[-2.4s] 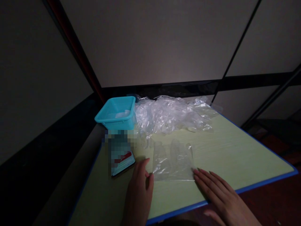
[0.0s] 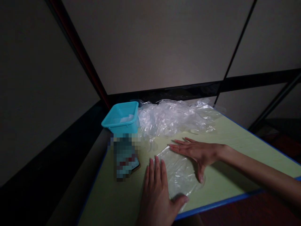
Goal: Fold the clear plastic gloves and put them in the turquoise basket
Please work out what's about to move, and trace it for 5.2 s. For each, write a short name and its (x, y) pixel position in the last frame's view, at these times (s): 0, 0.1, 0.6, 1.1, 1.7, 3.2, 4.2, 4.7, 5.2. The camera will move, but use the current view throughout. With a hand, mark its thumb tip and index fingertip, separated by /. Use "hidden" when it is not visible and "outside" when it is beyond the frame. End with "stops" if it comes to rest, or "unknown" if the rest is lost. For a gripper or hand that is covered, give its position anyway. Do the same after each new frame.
right hand: (200, 184)/(169, 148) (201, 183)/(169, 147) (202, 182)/(172, 146) (171, 184)/(158, 153) (174, 180)/(164, 151) (184, 195)/(170, 158) (191, 208)/(189, 210) outside/(169, 195) (186, 219)/(172, 204)

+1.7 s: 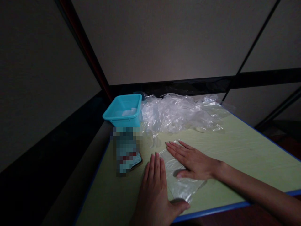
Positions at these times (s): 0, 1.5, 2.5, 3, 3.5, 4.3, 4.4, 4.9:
clear plastic glove: (179, 172) (180, 172) (180, 172) (182, 171) (183, 174) (200, 201) (202, 204) (182, 187)
left hand: (184, 205)/(163, 159) (181, 198)/(163, 159) (163, 180)/(166, 165) (164, 181)/(171, 173) (160, 176)/(163, 166) (164, 191)/(169, 196) (163, 192)/(168, 200) (169, 157)/(169, 163)
right hand: (178, 179)/(167, 149) (188, 196)/(174, 157) (197, 211)/(194, 213) outside/(173, 196) (190, 222)/(176, 205) (232, 203)/(214, 191) (234, 194)/(217, 185) (200, 160)/(196, 154)

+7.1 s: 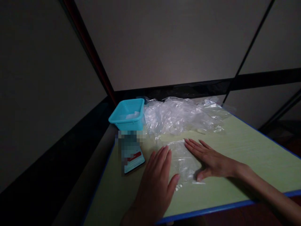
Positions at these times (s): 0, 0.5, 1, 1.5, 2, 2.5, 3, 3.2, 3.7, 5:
left hand: (176, 173)/(173, 152) (197, 161)/(180, 142) (189, 164)/(175, 142) unknown
right hand: (197, 182)/(185, 144) (195, 180)/(184, 145) (196, 182)/(184, 145) (197, 183)/(184, 145) (197, 184)/(184, 145) (197, 183)/(184, 144) (198, 183)/(185, 144) (198, 182)/(185, 144) (200, 182)/(186, 143) (197, 175)/(186, 139)

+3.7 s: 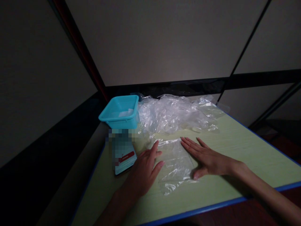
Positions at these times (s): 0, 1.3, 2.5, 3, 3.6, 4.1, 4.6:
left hand: (160, 161)/(160, 142) (161, 162)/(163, 144) (186, 177)/(176, 145) (185, 180)/(176, 145) (178, 180)/(170, 145) unknown
right hand: (194, 181)/(181, 142) (191, 175)/(181, 138) (183, 180)/(175, 143) (185, 184)/(175, 145) (185, 184)/(174, 145) (187, 178)/(179, 142) (187, 178)/(178, 142)

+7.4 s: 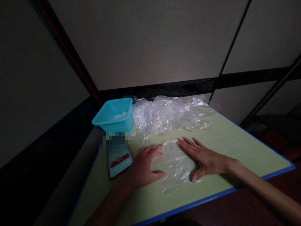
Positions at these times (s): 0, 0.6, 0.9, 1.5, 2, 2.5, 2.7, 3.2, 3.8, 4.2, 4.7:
left hand: (162, 173)/(165, 145) (161, 173)/(164, 145) (161, 173)/(164, 145) (160, 172)/(164, 145) (163, 151)/(165, 143) (159, 144)/(164, 137) (158, 144)/(163, 136) (160, 144)/(160, 135) (160, 145)/(162, 135) (162, 145)/(162, 135) (162, 145)/(163, 137)
right hand: (192, 181)/(178, 143) (194, 179)/(181, 142) (197, 181)/(183, 142) (197, 172)/(185, 137) (184, 133)/(185, 136) (179, 134)/(183, 138) (179, 136)/(182, 139) (179, 133)/(182, 140) (178, 136)/(181, 142) (180, 138)/(180, 143) (174, 137)/(178, 143)

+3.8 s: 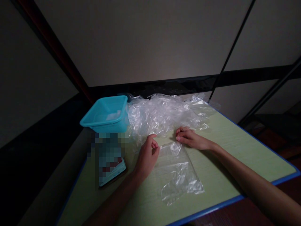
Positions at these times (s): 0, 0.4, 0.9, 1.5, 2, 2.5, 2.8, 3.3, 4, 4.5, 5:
left hand: (156, 148)/(158, 137) (158, 148)/(159, 137) (158, 148)/(160, 140) (159, 150)/(164, 145) (159, 149)/(163, 145) (160, 150)/(164, 144) (170, 159)/(178, 150) (173, 163)/(179, 154) (173, 163)/(179, 154) (173, 164)/(178, 154) (169, 158)/(175, 148)
right hand: (175, 139)/(179, 145) (178, 140)/(178, 146) (171, 140)/(176, 146) (180, 132)/(179, 137) (178, 137)/(176, 136) (178, 140)/(174, 137) (177, 139)/(172, 137) (176, 141)/(171, 139) (186, 160)/(176, 146) (189, 157)/(180, 141) (191, 156)/(182, 143)

